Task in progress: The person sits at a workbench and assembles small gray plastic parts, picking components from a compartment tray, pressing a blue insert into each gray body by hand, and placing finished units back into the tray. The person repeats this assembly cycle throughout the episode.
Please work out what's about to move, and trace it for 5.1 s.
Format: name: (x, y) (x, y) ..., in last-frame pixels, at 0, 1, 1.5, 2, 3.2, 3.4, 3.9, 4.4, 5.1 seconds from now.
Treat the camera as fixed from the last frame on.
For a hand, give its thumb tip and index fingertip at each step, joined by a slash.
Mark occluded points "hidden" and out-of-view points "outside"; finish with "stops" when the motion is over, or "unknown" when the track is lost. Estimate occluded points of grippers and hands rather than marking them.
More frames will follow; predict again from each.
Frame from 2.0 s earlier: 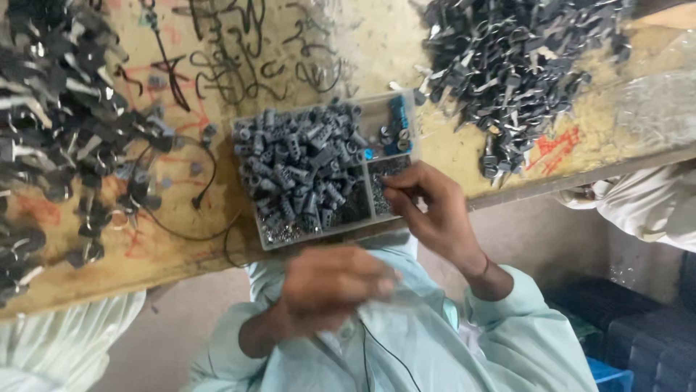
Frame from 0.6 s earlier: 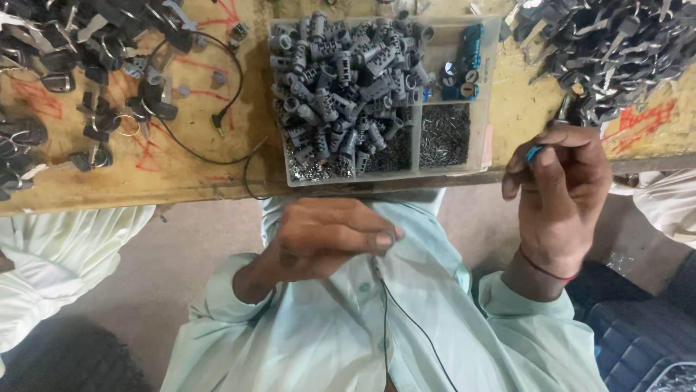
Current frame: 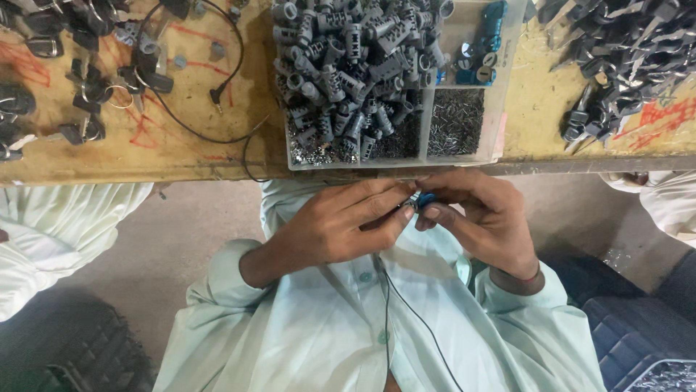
blue lock cap: (425, 200) (410, 222) (401, 234) (396, 230) (407, 222) (407, 218) (421, 217) (421, 220) (411, 217)
left hand: (392, 222)/(395, 216) (394, 222)/(402, 193) (389, 238)/(401, 224) (390, 236)/(396, 219) (398, 229)/(409, 211) (398, 225)/(408, 206) (411, 226)/(421, 206) (411, 229)/(424, 209) (400, 227)/(412, 206)
right hand: (433, 212)/(427, 183) (403, 205)/(414, 186) (422, 158)/(415, 150) (429, 147)/(434, 138) (412, 156)/(409, 147) (418, 148)/(407, 138) (428, 138)/(433, 94) (432, 143)/(437, 104) (410, 149)/(419, 121)

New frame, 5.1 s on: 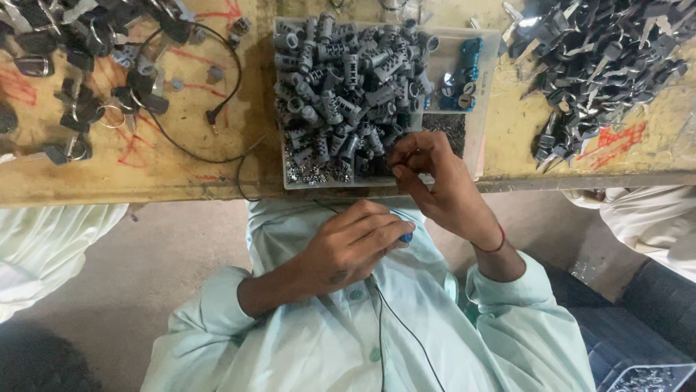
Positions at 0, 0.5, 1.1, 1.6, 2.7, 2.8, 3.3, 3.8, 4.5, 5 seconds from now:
blue lock cap: (406, 236) (404, 233) (402, 235) (402, 245) (406, 236) (405, 237) (401, 237) (402, 237) (405, 224) (404, 191)
left hand: (394, 246)/(408, 226) (393, 240)/(407, 220) (388, 240)/(405, 224) (393, 246)/(408, 233) (396, 241)/(413, 224) (395, 240)/(412, 224) (390, 241)/(409, 224) (390, 241)/(408, 226) (395, 229)/(407, 212) (400, 201)/(404, 179)
right hand: (400, 172)/(408, 146) (397, 172)/(403, 140) (396, 182)/(391, 172) (394, 199)/(387, 184) (395, 182)/(384, 168) (397, 183)/(383, 166) (392, 181)/(385, 169) (388, 184)/(392, 174) (416, 166)/(414, 157) (414, 166)/(411, 165)

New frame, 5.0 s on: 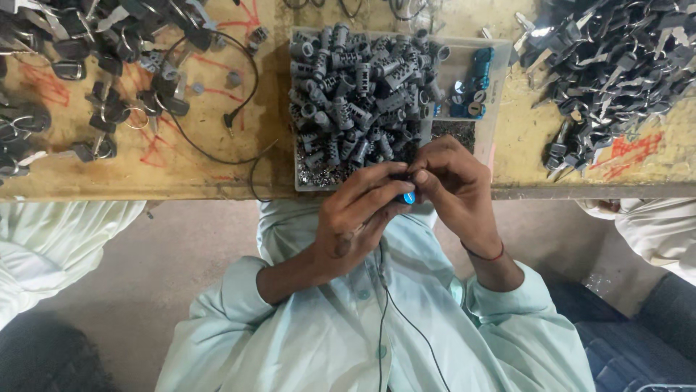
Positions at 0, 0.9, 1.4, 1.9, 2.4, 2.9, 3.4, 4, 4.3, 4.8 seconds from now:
gray lock cylinder: (399, 194) hidden hidden hidden hidden (365, 195) (373, 199) (381, 205) (385, 208) (402, 216)
blue lock cap: (408, 197) (413, 204) (409, 202) (405, 201) (402, 199) (378, 194) (400, 195) (393, 199) (395, 210) (415, 217)
pair of black-headed keys on a ring: hidden hidden hidden hidden hidden hidden hidden (561, 156) (572, 158) (459, 212)
left hand: (404, 207)/(408, 185) (399, 209)/(412, 187) (389, 221)/(411, 192) (388, 206)/(401, 181) (387, 205)/(402, 182) (379, 199)/(375, 176) (396, 198)/(403, 179) (387, 202)/(400, 182) (394, 211)/(406, 193) (411, 221)/(419, 200)
right hand: (418, 173)/(416, 172) (423, 168)/(420, 171) (427, 160)/(423, 172) (419, 167)/(416, 180) (448, 156)/(434, 170) (635, 199)/(619, 195) (473, 145)/(475, 136) (568, 146)/(581, 148) (589, 158)/(592, 156) (466, 212)/(455, 189)

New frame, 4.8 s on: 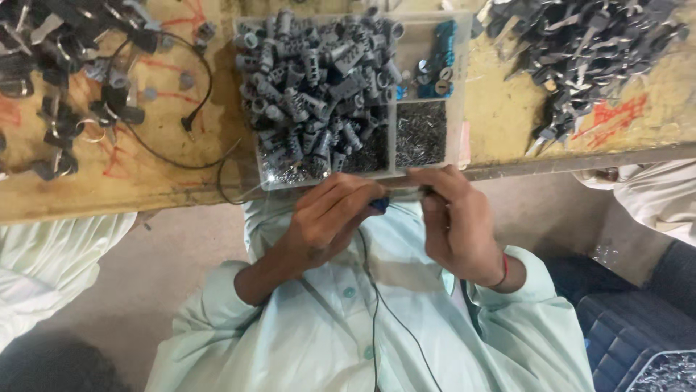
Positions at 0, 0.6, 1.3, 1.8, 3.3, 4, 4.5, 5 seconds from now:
gray lock cylinder: (371, 204) (461, 153) (506, 98) stops
blue lock cap: (383, 204) (464, 158) (504, 112) stops
pair of black-headed keys on a ring: (426, 194) (467, 166) (504, 132) stops
gray lock cylinder: hidden hidden hidden (288, 199) (343, 190) (362, 195) (377, 184) (373, 193)
left hand: (376, 208)/(377, 186) (374, 220)/(375, 177) (273, 194)/(281, 178) (312, 188)/(298, 183) (364, 190)/(362, 181) (376, 203)/(378, 193) (379, 178)/(388, 170) (371, 187)/(375, 176)
right hand: (432, 193)/(417, 171) (472, 174)/(475, 127) (381, 166)/(378, 153) (382, 155)/(378, 144) (381, 176)/(380, 163) (420, 141)/(425, 133) (400, 176)/(405, 174) (397, 180)/(402, 178)

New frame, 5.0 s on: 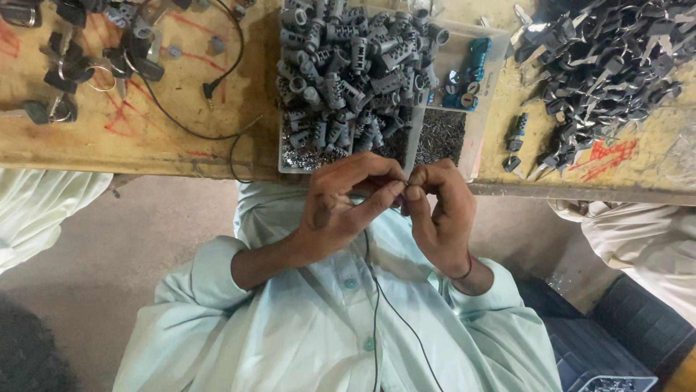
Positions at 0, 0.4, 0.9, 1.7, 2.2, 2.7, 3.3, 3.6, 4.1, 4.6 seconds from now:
pair of black-headed keys on a ring: (512, 155) (512, 155) (512, 155) (512, 155) (512, 155) (512, 155) (512, 155) (512, 155) (512, 155) (535, 149)
gray lock cylinder: (393, 194) (366, 201) (370, 194) (377, 198) (385, 201) (397, 210) (403, 192) (402, 190) (403, 196) (404, 202)
left hand: (392, 188)/(396, 178) (379, 213)/(387, 202) (383, 204)/(385, 200) (387, 199)/(382, 194) (384, 211)/(383, 197) (397, 221)/(401, 210) (394, 208)/(400, 197) (387, 210)/(395, 199) (396, 208)/(411, 186) (412, 205)/(417, 186)
right hand: (412, 185)/(417, 184) (395, 209)/(399, 202) (398, 182)/(402, 166) (416, 192)/(405, 185) (457, 90)/(465, 82) (477, 69)/(479, 64) (429, 198)/(418, 184) (424, 189)/(428, 182) (410, 193)/(416, 184) (533, 160)/(549, 150)

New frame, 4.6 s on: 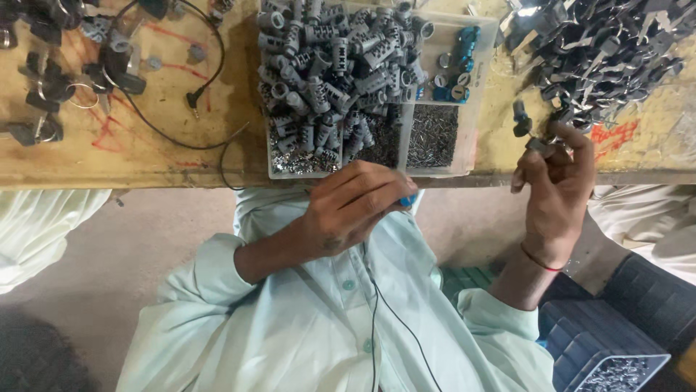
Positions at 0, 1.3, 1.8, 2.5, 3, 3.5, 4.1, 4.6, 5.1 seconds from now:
gray lock cylinder: (519, 109) (386, 166) hidden hidden hidden hidden hidden hidden hidden
pair of black-headed keys on a ring: (530, 137) (400, 190) hidden hidden hidden hidden hidden hidden hidden
gray lock cylinder: (396, 201) (380, 202) hidden hidden hidden hidden hidden hidden hidden
blue lock cap: (406, 201) (390, 203) hidden hidden hidden hidden hidden hidden hidden
gray lock cylinder: hidden hidden hidden (298, 184) (330, 182) (337, 175) (344, 173) (350, 172) (353, 174)
left hand: (405, 204)/(407, 186) (393, 208)/(394, 194) (300, 174)/(296, 167) (308, 180)/(300, 174) (346, 180)/(348, 170) (358, 170)/(366, 161) (373, 187)/(379, 176) (371, 183)/(373, 172) (372, 178)/(372, 168)
right hand: (528, 148)/(544, 138) (388, 219)/(418, 169) (386, 181)/(397, 173) (392, 166)/(389, 152) (395, 165)/(392, 152) (392, 161)/(390, 158) (391, 188)/(383, 186) (386, 176)/(385, 155) (437, 154)/(442, 144)

